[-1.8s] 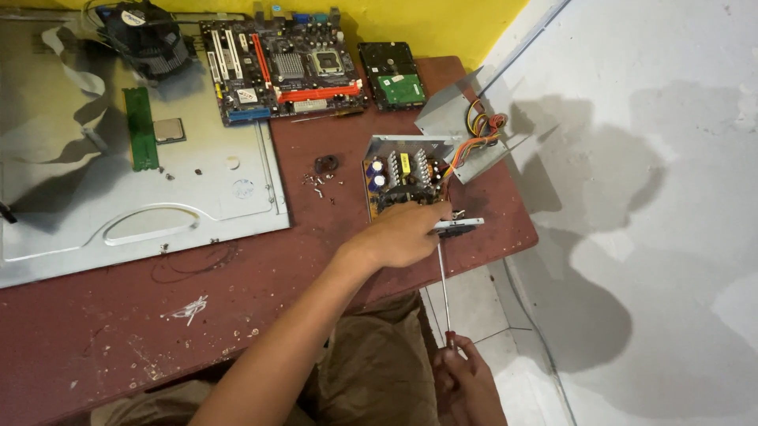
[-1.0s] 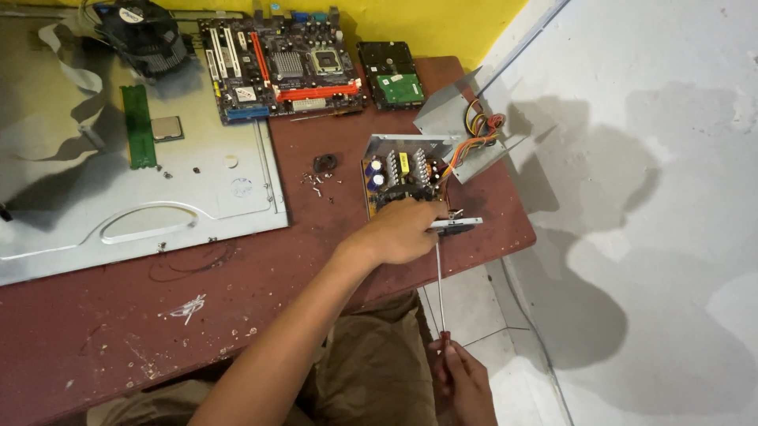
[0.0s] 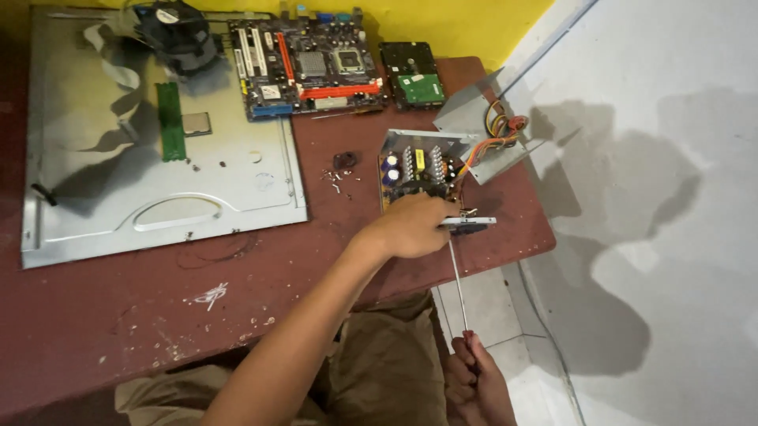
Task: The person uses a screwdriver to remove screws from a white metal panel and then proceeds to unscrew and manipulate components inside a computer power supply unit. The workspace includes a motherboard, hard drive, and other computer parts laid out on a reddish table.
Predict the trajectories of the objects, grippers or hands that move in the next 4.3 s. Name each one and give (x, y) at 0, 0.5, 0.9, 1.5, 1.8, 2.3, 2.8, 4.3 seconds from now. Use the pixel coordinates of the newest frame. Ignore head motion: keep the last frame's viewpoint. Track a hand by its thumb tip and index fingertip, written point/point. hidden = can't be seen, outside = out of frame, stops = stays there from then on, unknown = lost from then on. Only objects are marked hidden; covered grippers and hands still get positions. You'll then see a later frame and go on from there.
long red-handled screwdriver: (462, 311) (495, 343) (474, 340) (447, 339) (424, 330) (412, 327) (414, 334) (464, 309)
left hand: (437, 234)/(448, 236) (336, 195)/(339, 200) (336, 208)/(344, 208) (340, 220)/(348, 216) (342, 218)/(353, 213) (366, 245)/(366, 238) (373, 253)/(371, 249) (442, 217)/(438, 222)
right hand: (472, 330)/(469, 364) (493, 372)/(486, 380) (473, 370)/(480, 396) (445, 370)/(448, 390) (426, 362)/(430, 381) (415, 358)/(422, 385) (419, 361)/(427, 386) (464, 338)/(457, 361)

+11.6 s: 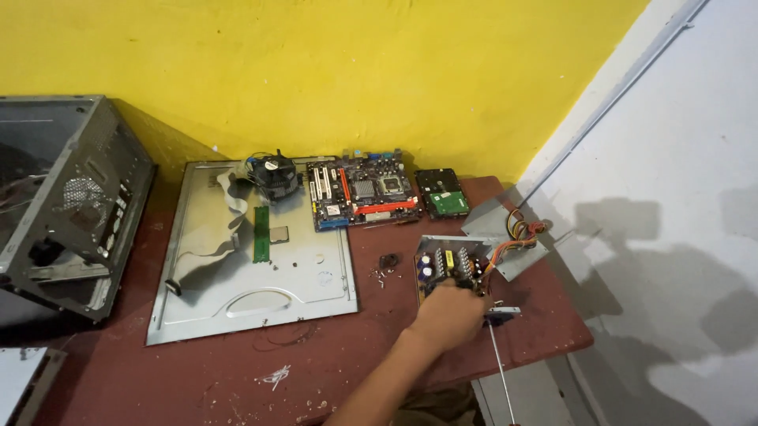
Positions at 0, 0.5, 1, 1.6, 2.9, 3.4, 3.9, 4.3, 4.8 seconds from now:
long red-handled screwdriver: hidden (503, 398) (510, 400) (503, 398) outside outside (499, 425) (503, 416) (504, 412)

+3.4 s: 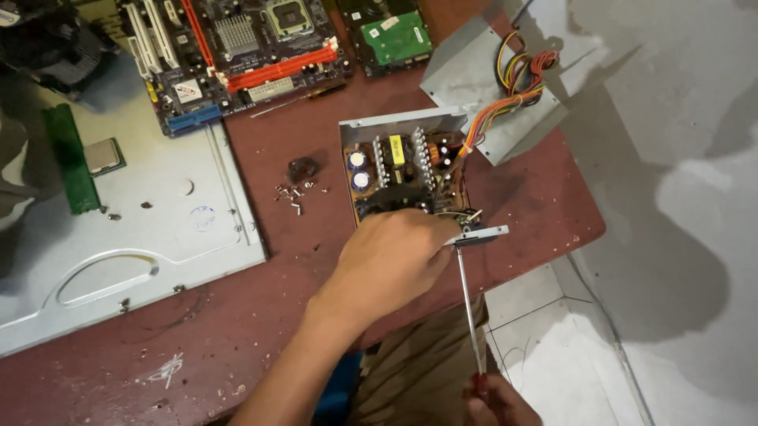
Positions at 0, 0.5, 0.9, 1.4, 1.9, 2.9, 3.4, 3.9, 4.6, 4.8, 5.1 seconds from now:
long red-handled screwdriver: (475, 346) (480, 345) (484, 344) (486, 341) (484, 342) (470, 345) (468, 355) (466, 361) (470, 394) (471, 387) (472, 398)
open power supply unit with wires: (409, 180) (411, 179) (412, 180) (413, 180) (411, 179) (415, 183) (419, 186) (428, 193) stops
left hand: (434, 245)/(423, 254) (435, 246)/(424, 255) (442, 244)/(431, 253) (439, 243)/(430, 252) (434, 247)/(428, 253) (447, 247)/(437, 244) (453, 262)/(451, 242) (330, 259)/(321, 246) (411, 340)/(416, 339) (433, 333)/(442, 340) (434, 344)/(441, 349)

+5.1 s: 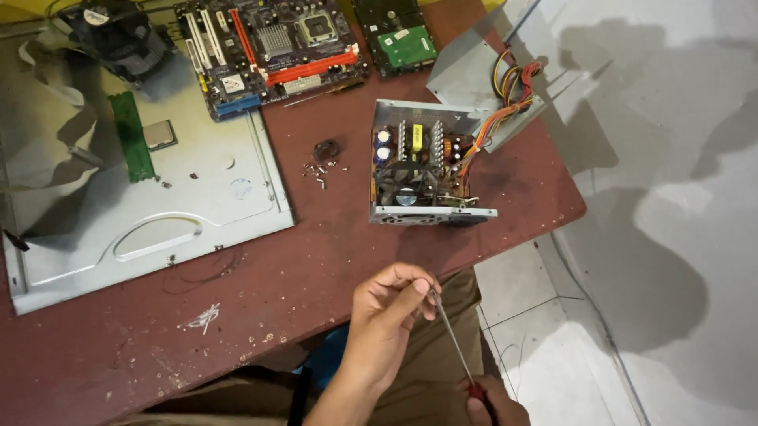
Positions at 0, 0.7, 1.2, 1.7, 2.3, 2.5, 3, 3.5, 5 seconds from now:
long red-handled screwdriver: (463, 363) (477, 354) (485, 321) (481, 318) (475, 319) (475, 320) (482, 316) (496, 313) (497, 308)
small silver screw: (435, 292) (460, 275) (479, 236) (479, 231) (480, 227) (480, 228) (482, 224) (486, 220) hidden
left hand: (427, 282)/(433, 287) (455, 274)/(461, 270) (472, 250)/(481, 236) (475, 251)/(481, 235) (487, 253)/(482, 261) (488, 253)/(483, 259) (490, 282)/(484, 288) (499, 290)/(501, 293) (487, 250)/(477, 212)
right hand: (471, 391)/(457, 394) (484, 387)/(461, 398) (487, 353)/(464, 359) (480, 355)/(470, 352) (470, 395)/(472, 377) (464, 399)/(471, 379) (475, 402)/(488, 370) (512, 372)/(491, 357) (501, 380)/(508, 359)

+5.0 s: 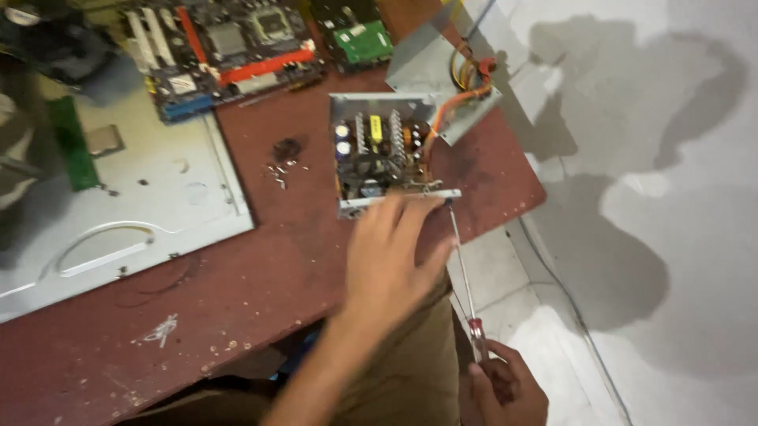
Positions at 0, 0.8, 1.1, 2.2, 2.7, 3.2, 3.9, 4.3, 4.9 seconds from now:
long red-handled screwdriver: (469, 297) (474, 296) (469, 297) (479, 296) (482, 292) (472, 292) (475, 292) (468, 297) (554, 296)
open power supply unit with wires: (385, 156) (386, 154) (386, 153) (386, 154) (383, 154) (383, 155) (382, 158) (378, 159) (352, 235)
gray metal power supply cover: (445, 79) (445, 79) (445, 79) (445, 79) (445, 79) (445, 79) (445, 79) (445, 79) (458, 136)
left hand: (451, 239)/(439, 202) (425, 202)/(441, 199) (425, 204)/(446, 199) (429, 205)/(439, 203) (423, 203)/(438, 202) (417, 202)/(436, 204) (417, 206)/(450, 200) (429, 207)/(456, 199) (394, 307)/(391, 307)
right hand: (476, 367)/(482, 346) (480, 348)/(481, 355) (487, 340)/(453, 346) (489, 345)/(473, 333) (476, 346)/(479, 323) (484, 320)/(468, 330) (477, 336)/(474, 329) (479, 322)/(475, 353) (560, 341)/(537, 357)

